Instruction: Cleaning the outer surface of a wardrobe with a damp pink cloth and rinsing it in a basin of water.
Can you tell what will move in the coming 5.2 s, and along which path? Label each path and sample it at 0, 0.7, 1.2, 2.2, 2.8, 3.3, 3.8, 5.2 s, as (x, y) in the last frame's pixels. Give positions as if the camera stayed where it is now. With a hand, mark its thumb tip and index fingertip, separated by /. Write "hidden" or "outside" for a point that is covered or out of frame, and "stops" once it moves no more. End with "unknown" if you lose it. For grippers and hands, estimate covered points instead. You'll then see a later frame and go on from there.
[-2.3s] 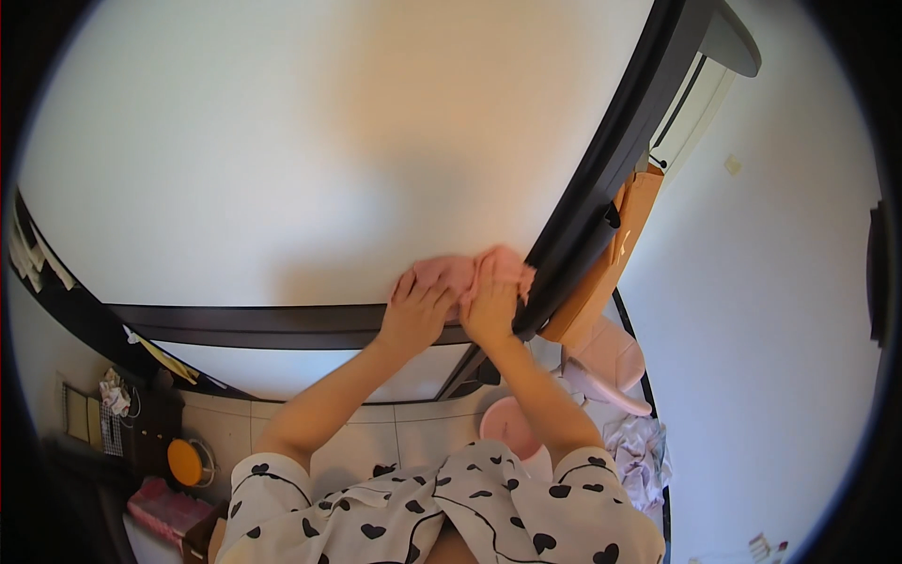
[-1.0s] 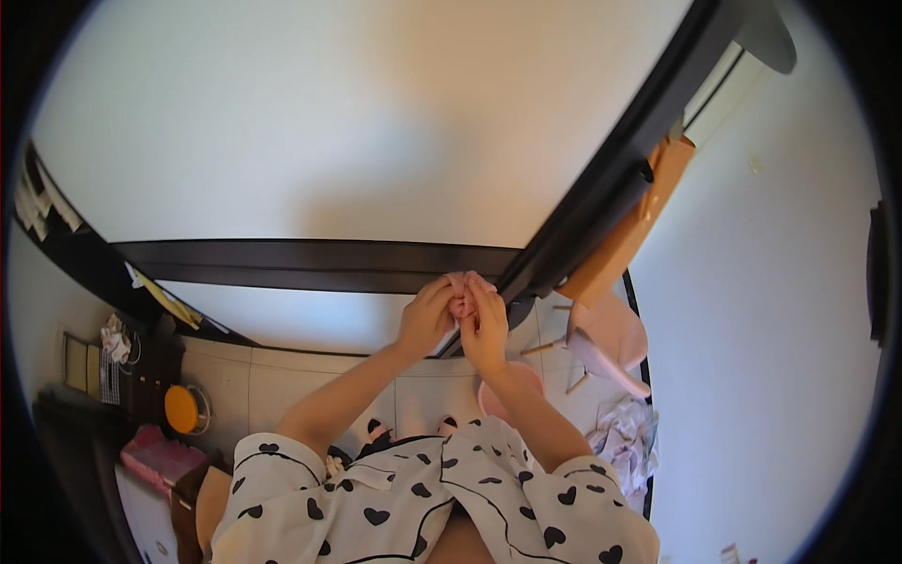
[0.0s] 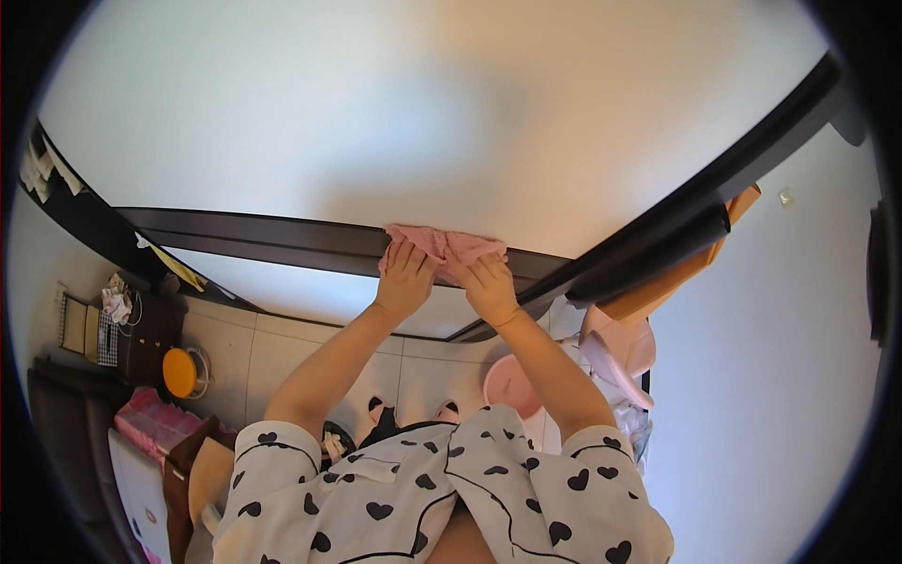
fluffy pink cloth: (445, 247) (461, 92) (443, 201) (463, 317) (509, 51) (492, 28) (378, 149) (545, 57)
left hand: (426, 269)/(428, 259) (397, 114)/(421, 81) (427, 223)/(431, 214) (381, 343)/(391, 319) (414, 20)/outside (467, 208)/(480, 185) (330, 186)/(304, 147) (499, 124)/(511, 89)
right hand: (456, 275)/(443, 253) (517, 115)/(533, 94) (451, 215)/(450, 209) (526, 302)/(525, 289) (585, 24)/outside (509, 57)/(510, 4) (430, 197)/(413, 161) (540, 107)/(569, 38)

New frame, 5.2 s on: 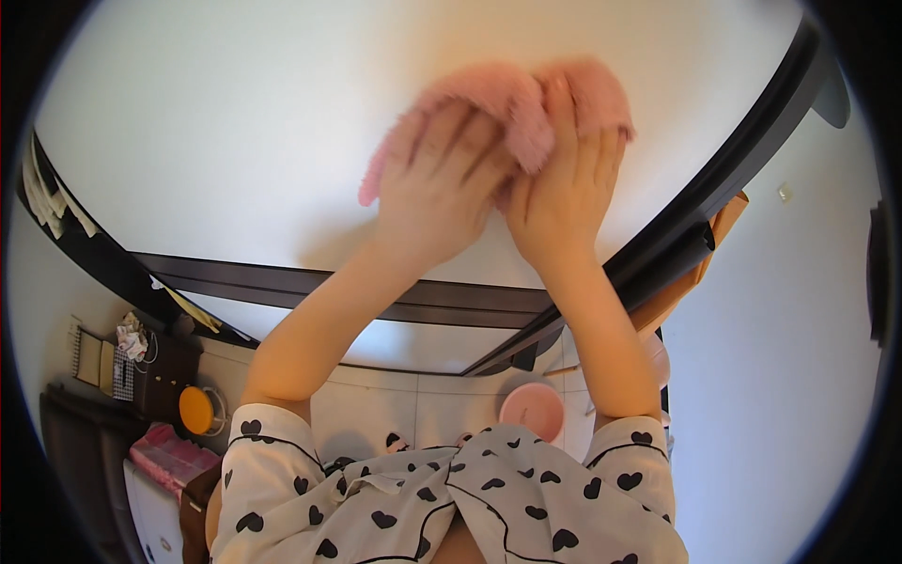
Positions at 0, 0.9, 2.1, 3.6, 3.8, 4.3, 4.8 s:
fluffy pink cloth: (514, 106) (596, 193) (663, 24) (509, 297) (505, 294) (485, 315) (443, 297)
left hand: (480, 174)/(487, 140) (551, 237)/(572, 210) (630, 99)/(649, 65) (485, 320)/(500, 308) (481, 319)/(497, 309) (461, 334)/(476, 328) (431, 309)/(437, 302)
right hand: (516, 155)/(531, 89) (580, 221)/(601, 178) (651, 101)/(696, 42) (512, 313)/(532, 292) (509, 312)/(526, 296) (493, 329)/(500, 319) (460, 310)/(465, 304)

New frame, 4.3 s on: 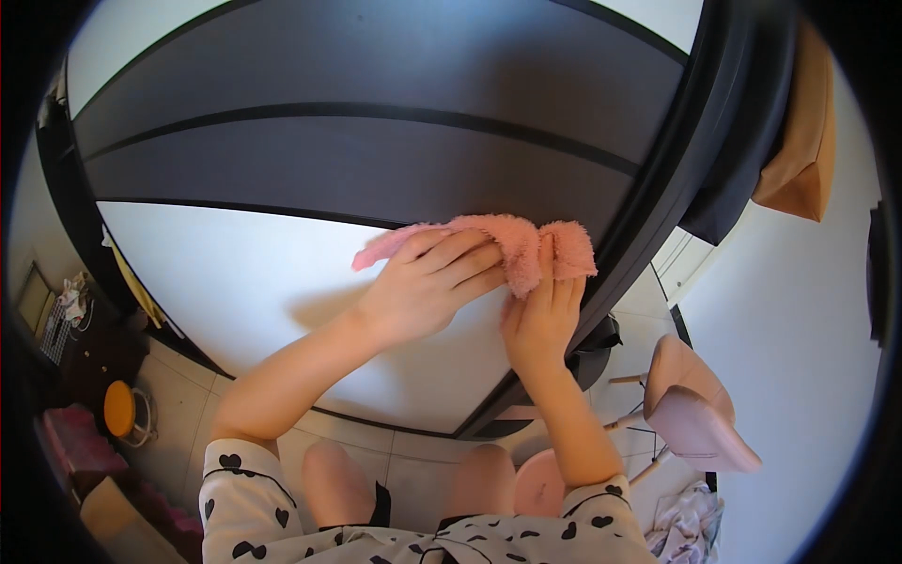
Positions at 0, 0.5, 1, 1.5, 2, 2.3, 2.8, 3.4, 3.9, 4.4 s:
fluffy pink cloth: (507, 240) (410, 72) (563, 111) (487, 215) (453, 239) (448, 329) (504, 285) (469, 334) (440, 380) (471, 275)
left hand: (457, 283)/(489, 267) (385, 145)/(398, 105) (535, 199)/(552, 159) (461, 275)/(477, 251) (429, 286)/(436, 265) (429, 352)/(437, 337) (472, 331)/(488, 307) (435, 357)/(444, 343) (414, 394)/(423, 385) (434, 330)/(446, 302)
right hand: (522, 287)/(540, 240) (453, 142)/(463, 57) (553, 207)/(583, 152) (483, 269)/(524, 216) (461, 282)/(473, 236) (460, 351)/(468, 320) (495, 314)/(526, 281) (473, 348)/(497, 318) (448, 394)/(446, 371) (471, 293)/(512, 244)

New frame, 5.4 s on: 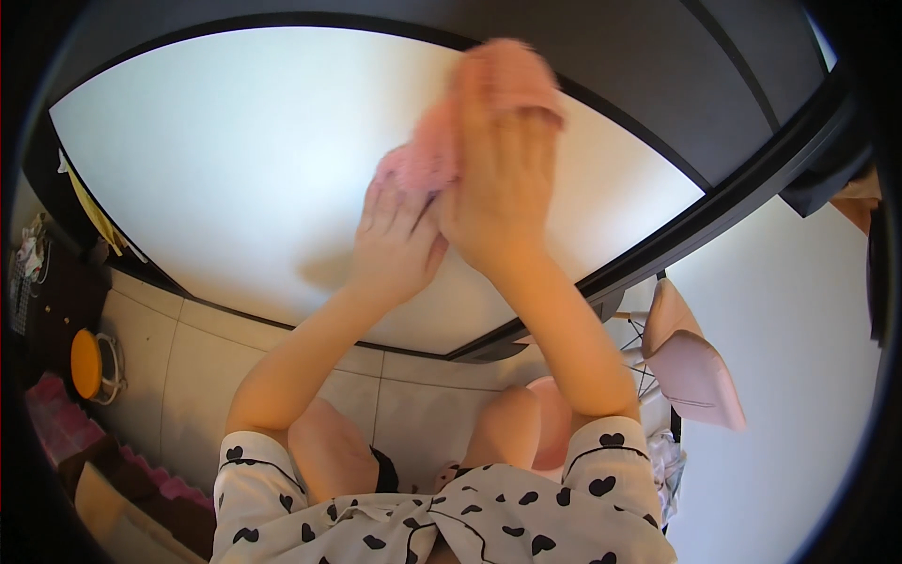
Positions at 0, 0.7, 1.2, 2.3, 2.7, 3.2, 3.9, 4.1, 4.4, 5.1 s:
fluffy pink cloth: (454, 120) (356, 152) (439, 154) (410, 269) (536, 237) (483, 327) (511, 299) (456, 294) (469, 323) (399, 309)
left hand: (440, 233)/(446, 192) (396, 253)/(386, 220) (394, 218)/(389, 184) (382, 289)/(380, 278) (483, 263)/(498, 248) (453, 335)/(461, 331) (488, 322)/(491, 300) (458, 327)/(452, 298) (463, 355)/(457, 331) (409, 328)/(400, 310)
right hand: (474, 163)/(499, 79) (382, 216)/(351, 178) (465, 184)/(480, 109) (429, 302)/(417, 271) (516, 280)/(545, 245) (467, 335)/(485, 314) (489, 305)/(522, 276) (467, 307)/(462, 291) (485, 343)/(469, 330) (417, 326)/(397, 310)

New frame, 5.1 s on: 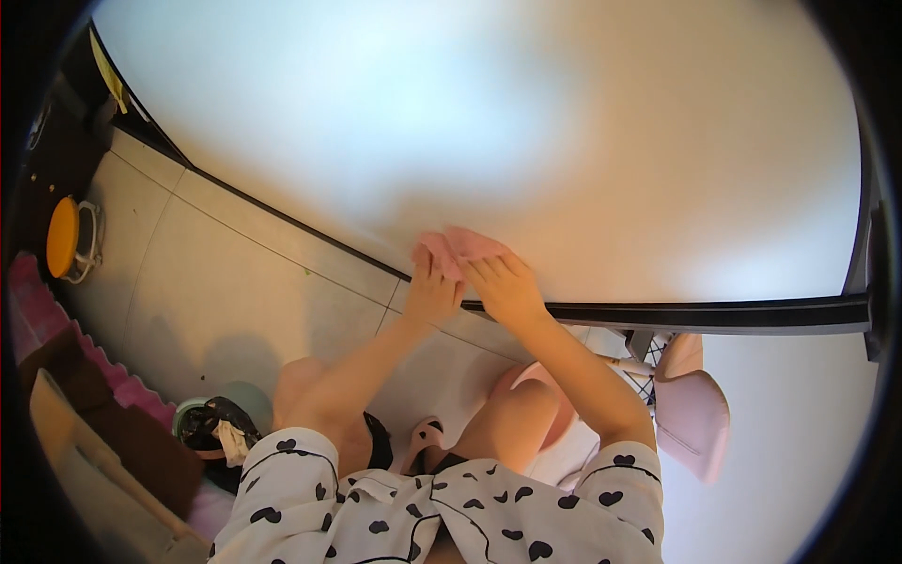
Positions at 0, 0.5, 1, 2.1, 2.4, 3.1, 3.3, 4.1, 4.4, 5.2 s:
fluffy pink cloth: (455, 248) (431, 132) (459, 227) (441, 267) (471, 231) (462, 287) (503, 291) (503, 302) (582, 294) (475, 313)
left hand: (455, 273)/(452, 248) (457, 190)/(439, 164) (474, 254)/(461, 227) (425, 286)/(429, 265) (462, 258)/(459, 226) (441, 295)/(452, 292) (473, 299)/(485, 295) (477, 311)/(488, 307) (541, 313)/(557, 302) (440, 320)/(461, 303)
right hand: (476, 278)/(460, 252) (444, 190)/(420, 141) (474, 261)/(456, 230) (452, 294)/(441, 270) (481, 249)/(489, 214) (468, 308)/(478, 287) (494, 304)/(524, 285) (500, 307)/(533, 294) (585, 298)/(638, 290) (482, 316)/(486, 303)

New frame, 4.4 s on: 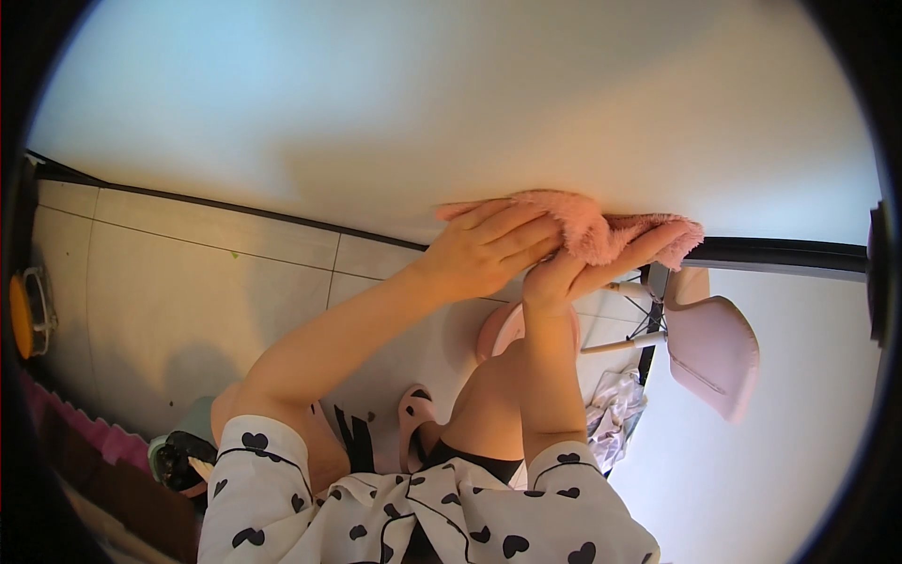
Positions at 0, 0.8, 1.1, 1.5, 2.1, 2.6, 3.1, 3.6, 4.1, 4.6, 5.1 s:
fluffy pink cloth: (581, 223) (435, 261) (464, 298) (433, 300) (453, 284) (731, 165) (466, 225) (485, 172) (385, 224) (384, 219) (319, 206)
left hand: (520, 255)/(542, 238) (394, 276)/(416, 250) (429, 305)/(428, 276) (373, 280)/(377, 282) (345, 280)/(346, 253) (675, 223)/(717, 169) (446, 253)/(460, 229) (419, 196)/(443, 167) (370, 238)/(372, 220) (388, 237)/(357, 206) (340, 216)/(310, 196)
right hand: (592, 234)/(671, 212) (444, 263)/(446, 245) (480, 271)/(464, 259) (503, 299)/(483, 294) (533, 303)/(528, 289) (689, 201)/(747, 191) (457, 234)/(464, 212) (479, 206)/(522, 174) (397, 243)/(387, 226) (400, 244)/(392, 219) (340, 230)/(327, 218)

